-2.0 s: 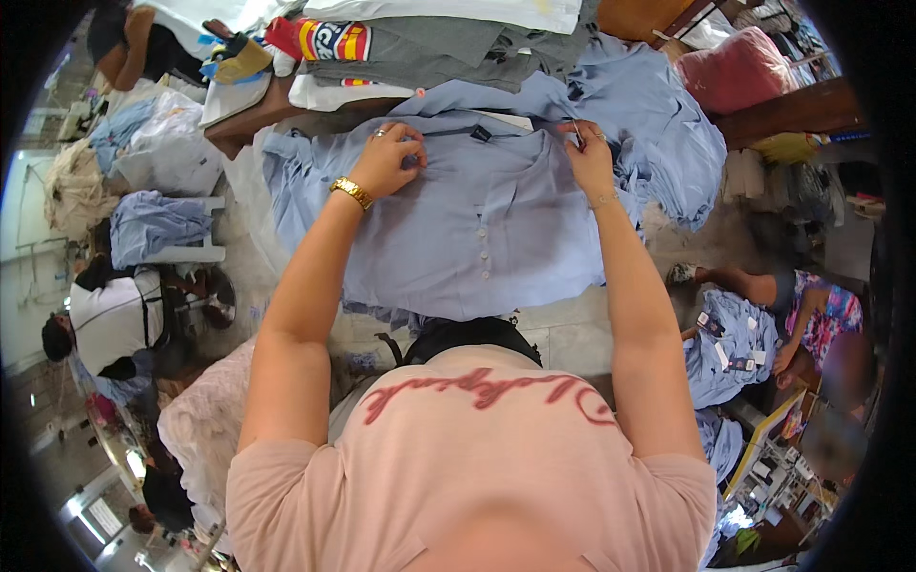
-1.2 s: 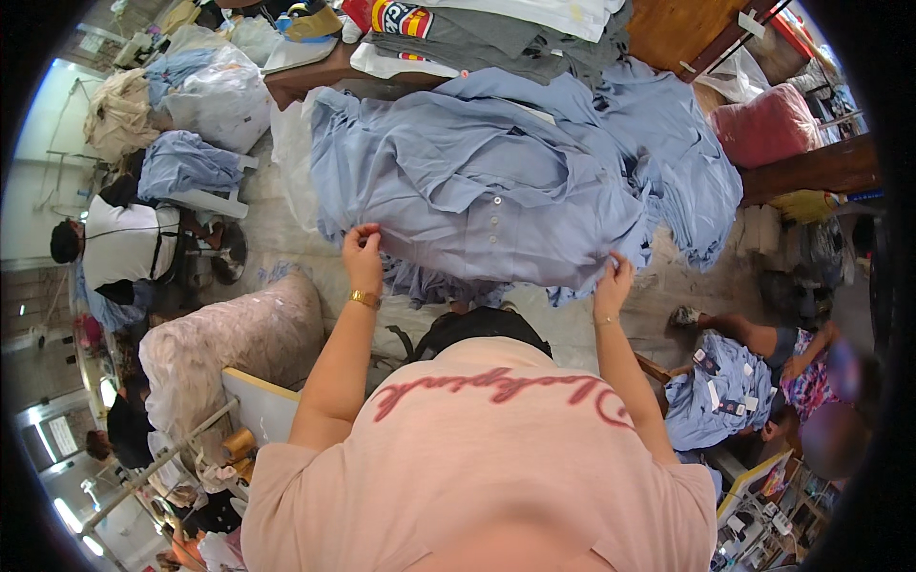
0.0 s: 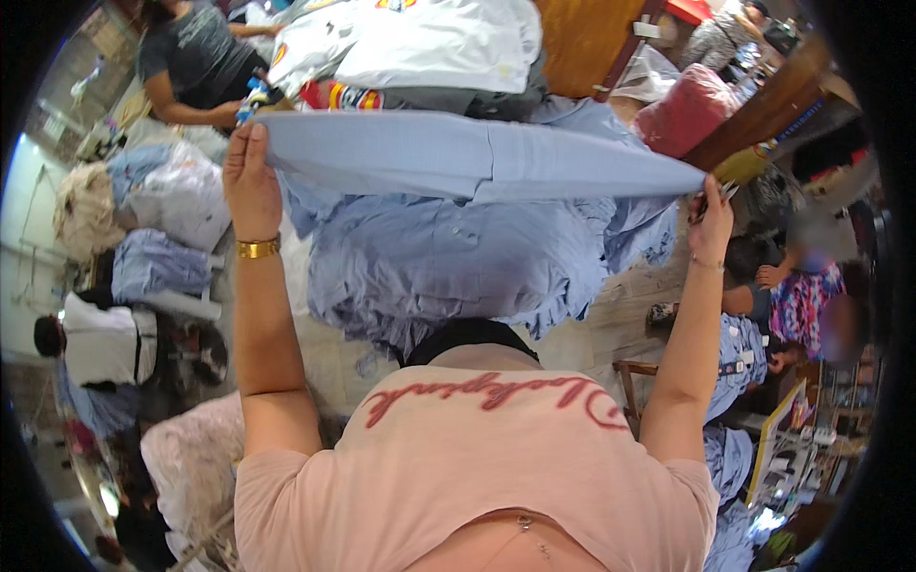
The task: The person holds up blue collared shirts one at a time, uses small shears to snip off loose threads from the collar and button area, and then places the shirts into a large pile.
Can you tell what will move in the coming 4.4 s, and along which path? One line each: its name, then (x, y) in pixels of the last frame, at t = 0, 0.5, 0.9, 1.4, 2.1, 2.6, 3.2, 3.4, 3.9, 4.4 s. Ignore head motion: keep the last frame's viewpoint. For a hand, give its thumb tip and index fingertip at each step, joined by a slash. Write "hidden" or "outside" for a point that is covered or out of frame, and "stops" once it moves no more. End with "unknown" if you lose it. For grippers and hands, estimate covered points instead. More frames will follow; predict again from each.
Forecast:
light blue buttoned shirt: (479, 160) (600, 243) (647, 207) (644, 121) (612, 172) stops
light blue buttoned shirt: (458, 257) (458, 257) (458, 257) (458, 257) (458, 257) (438, 258) (462, 244) (464, 243) (461, 251) (463, 253)
small thread shears: (700, 204) (777, 331) (773, 236) (713, 206) (655, 253) (600, 293) (559, 301) (559, 302) (555, 302) (582, 290)
left hand: (257, 132)/(263, 124) (404, 154)/(408, 119) (561, 76)/(562, 71) (549, 91)/(559, 87) (556, 206)/(557, 186) (345, 257)/(335, 248) (361, 252)/(352, 252) (349, 244)/(360, 239) (359, 289)/(373, 283) (299, 229)/(311, 230)
right hand: (711, 178)/(708, 184) (788, 309)/(788, 309) (776, 234)/(773, 225) (711, 207)/(708, 199) (652, 263)/(653, 256) (597, 288)/(593, 290) (563, 281)/(560, 284) (567, 285)/(564, 288) (559, 280)/(558, 286) (595, 266)/(593, 271)

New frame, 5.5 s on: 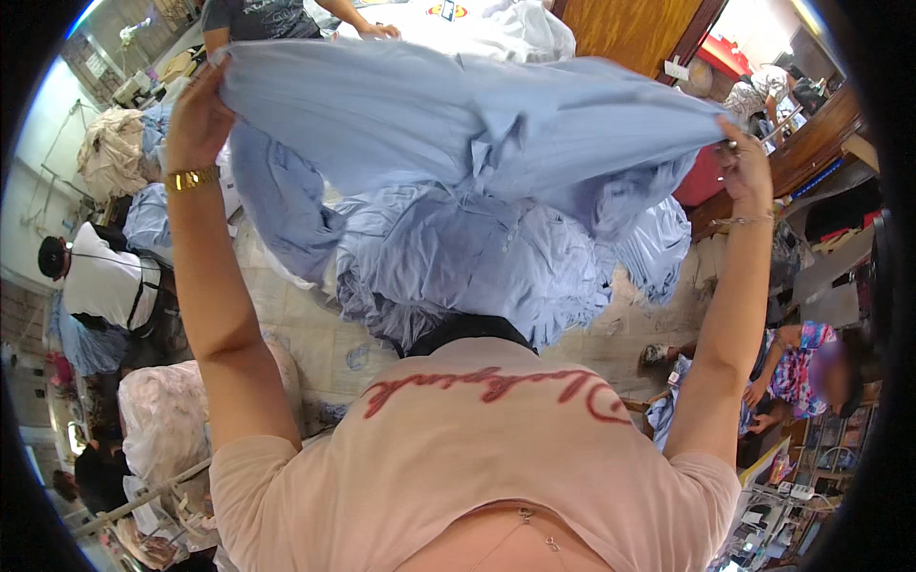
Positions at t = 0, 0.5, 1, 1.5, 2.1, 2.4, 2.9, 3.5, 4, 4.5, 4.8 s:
light blue buttoned shirt: (479, 126) (475, 161) (459, 122) (454, 249) stops
small thread shears: (727, 152) (757, 158) (761, 167) (617, 324) (537, 285) (477, 276) (468, 275) (473, 257) (472, 246) (484, 244) (492, 230)
left hand: (219, 68)/(229, 55) (177, 61)/(186, 44) (209, 104)/(211, 78) (308, 303)/(307, 293) (434, 273)/(444, 266) (454, 261)/(454, 259) (450, 245)/(449, 244) (454, 240)/(457, 236) (457, 234)/(458, 233) (324, 191)/(319, 182) (437, 250)/(444, 235)
right hand: (720, 122)/(719, 119) (764, 111)/(765, 117) (742, 156)/(738, 149) (604, 317)/(605, 313) (531, 293)/(536, 279) (479, 283)/(487, 275) (470, 276)/(479, 273) (475, 268)/(474, 256) (472, 249)/(482, 246) (483, 244)/(489, 239) (491, 234)/(490, 220)

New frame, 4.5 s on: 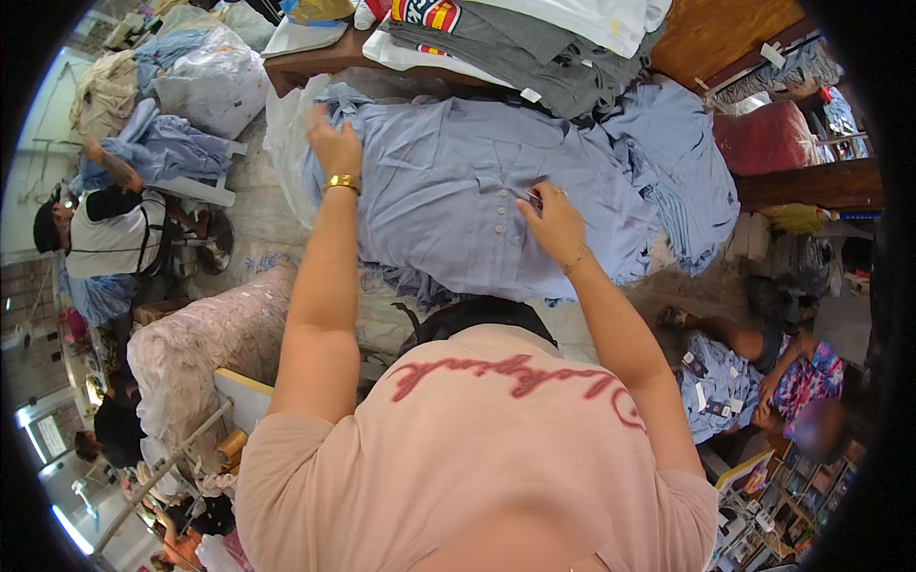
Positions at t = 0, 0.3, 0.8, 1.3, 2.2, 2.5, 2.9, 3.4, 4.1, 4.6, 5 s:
small thread shears: (530, 199) (541, 180) (542, 150) (536, 142) (530, 140) (530, 139) (496, 230) (489, 226) (596, 324) (623, 308) hidden
left hand: (338, 117)/(332, 106) (472, 199)/(483, 181) (479, 146)/(474, 139) (495, 144)/(490, 141) (504, 148)/(498, 141) (503, 149)/(497, 143) (504, 152)/(500, 146) (508, 151)/(504, 147) (446, 154)/(451, 143) (459, 181)/(463, 165) (602, 281)/(605, 265)
right hand: (529, 199)/(536, 193) (538, 185)/(540, 168) (535, 155)/(537, 147) (526, 150)/(529, 149) (522, 146)/(525, 144) (524, 145)/(526, 138) (501, 224)/(500, 200) (500, 222)/(495, 198) (593, 321)/(596, 317) (622, 305)/(622, 313) (646, 315)/(649, 317)

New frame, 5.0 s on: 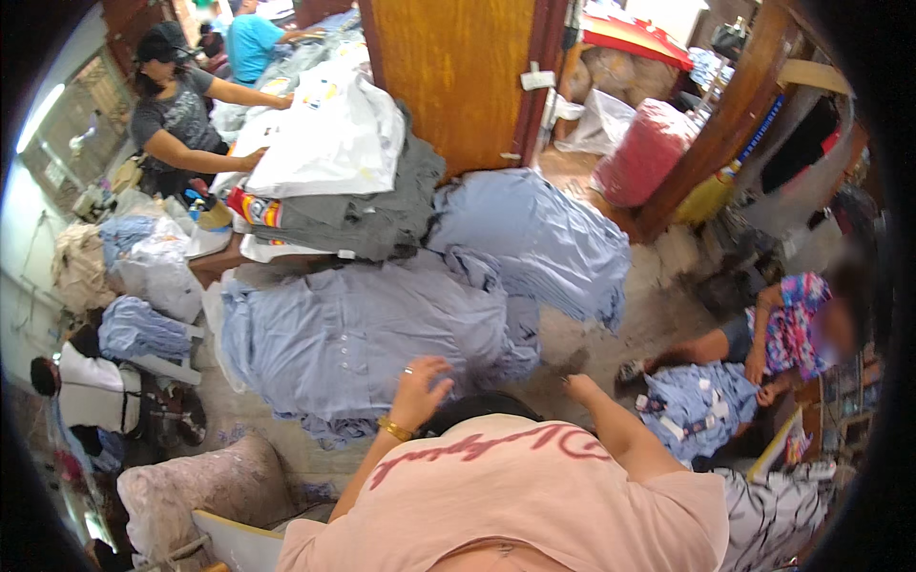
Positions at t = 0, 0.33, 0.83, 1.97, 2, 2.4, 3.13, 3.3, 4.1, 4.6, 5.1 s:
light blue buttoned shirt: (365, 332) (365, 332) (365, 332) (365, 332) (365, 332) (365, 332) (365, 332) (345, 331) (359, 330) (346, 350) (357, 363)
small thread shears: hidden hidden hidden hidden hidden hidden hidden hidden (520, 353) (389, 369) (349, 413)
left hand: (446, 382)/(443, 367) (492, 379)/(489, 368) (556, 309)/(558, 319) (547, 455)/(545, 457) (544, 455)/(544, 456) (499, 495)/(496, 488) (369, 458)/(361, 453) (334, 433)/(325, 426) (258, 364)/(252, 362) (317, 339)/(314, 325) (345, 339)/(342, 332)
right hand: (562, 386)/(568, 386) (571, 351)/(575, 348) (609, 309)/(611, 305) (581, 310)/(575, 302) (580, 314)/(574, 306) (571, 332)/(574, 326) (473, 318)/(465, 310) (471, 320)/(461, 307) (505, 351)/(522, 353) (395, 374)/(383, 357) (352, 404)/(342, 384)

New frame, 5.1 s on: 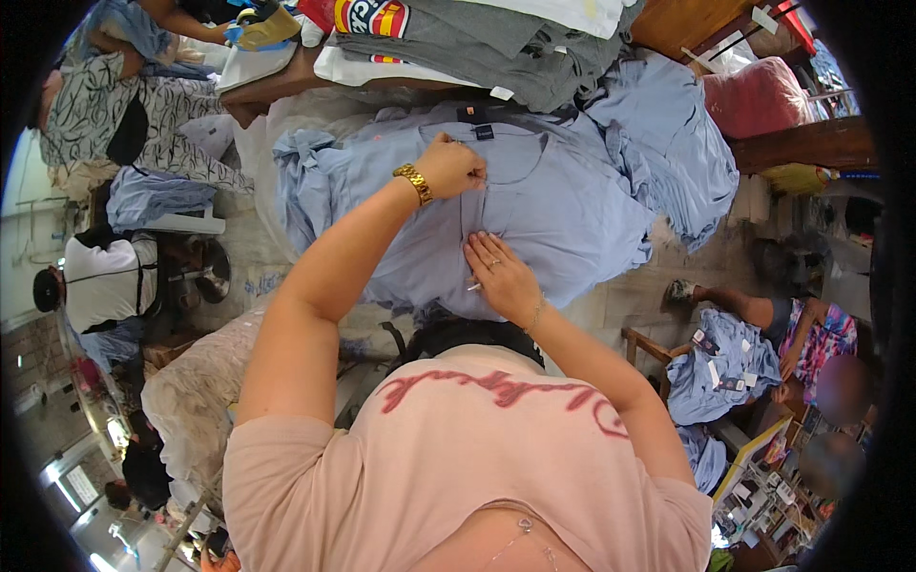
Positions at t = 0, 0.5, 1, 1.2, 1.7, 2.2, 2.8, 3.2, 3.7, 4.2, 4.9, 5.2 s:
light blue buttoned shirt: (479, 222) (478, 226) (479, 212) (479, 211) (485, 212) (491, 208) (489, 221) (495, 248) (669, 26) (719, 294) (776, 105) (686, 142)
small thread shears: (475, 286) (498, 293) (601, 290) (585, 296) (604, 310) (614, 330) (619, 347) (740, 246) hidden (832, 399) (829, 258) (715, 242)
left hand: (480, 189)/(474, 179) (477, 186)/(474, 176) (296, 252)/(294, 249) (349, 281)/(340, 274) (314, 197)/(309, 188) (349, 287)/(338, 277) (356, 293)/(351, 291) (262, 168)/(265, 168) unknown
right hand: (480, 275)/(471, 247) (501, 274)/(490, 249) (604, 281)/(599, 277) (597, 276)/(593, 277) (609, 289)/(612, 293) (617, 309)/(617, 307) (624, 317)/(626, 317) (727, 233)/(721, 244) unknown

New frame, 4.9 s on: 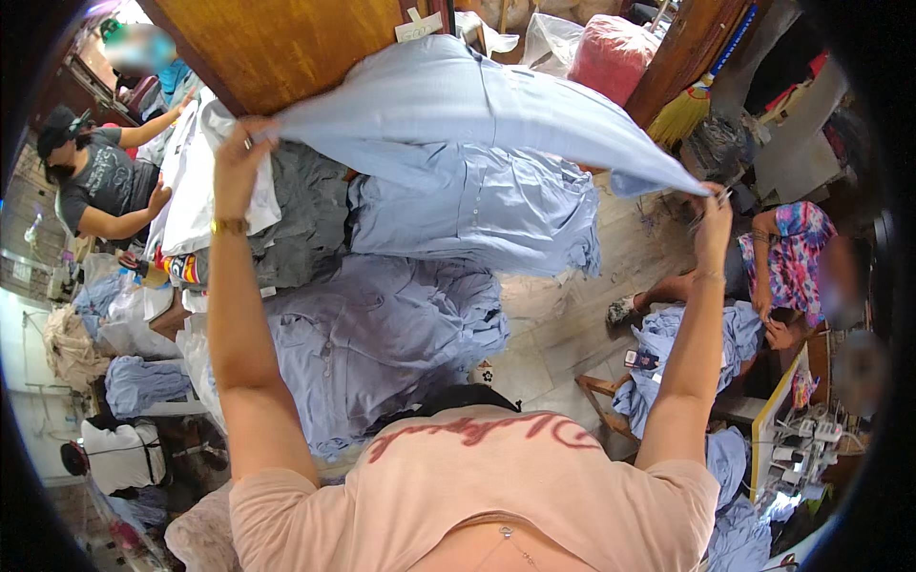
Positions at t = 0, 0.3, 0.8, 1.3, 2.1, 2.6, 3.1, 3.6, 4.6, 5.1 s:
light blue buttoned shirt: (487, 107) (483, 198) (474, 202) (459, 212) stops
light blue buttoned shirt: (365, 343) (365, 343) (365, 343) (365, 343) (336, 355) (287, 373) (297, 368) (266, 410) (201, 444) (225, 386)
small thread shears: (723, 196) (595, 260) (522, 208) (545, 243) (443, 366) (341, 282) (365, 342) (429, 404) (406, 446) (408, 368)
left hand: (273, 145)/(275, 129) (355, 243)/(356, 236) (419, 197)/(412, 167) (437, 258)/(432, 232) (255, 399)/(250, 400) (191, 412)/(194, 405) (229, 423)/(241, 415) (143, 431)/(144, 427) (44, 435)/(36, 416) (96, 406)/(100, 393)
right hand: (703, 192)/(698, 185) (596, 256)/(592, 250) (528, 207)/(527, 192) (542, 232)/(538, 230) (432, 346)/(443, 338) (332, 292)/(341, 278) (352, 329)/(357, 331) (424, 363)/(426, 374) (384, 410)/(381, 398) (382, 377)/(395, 349)

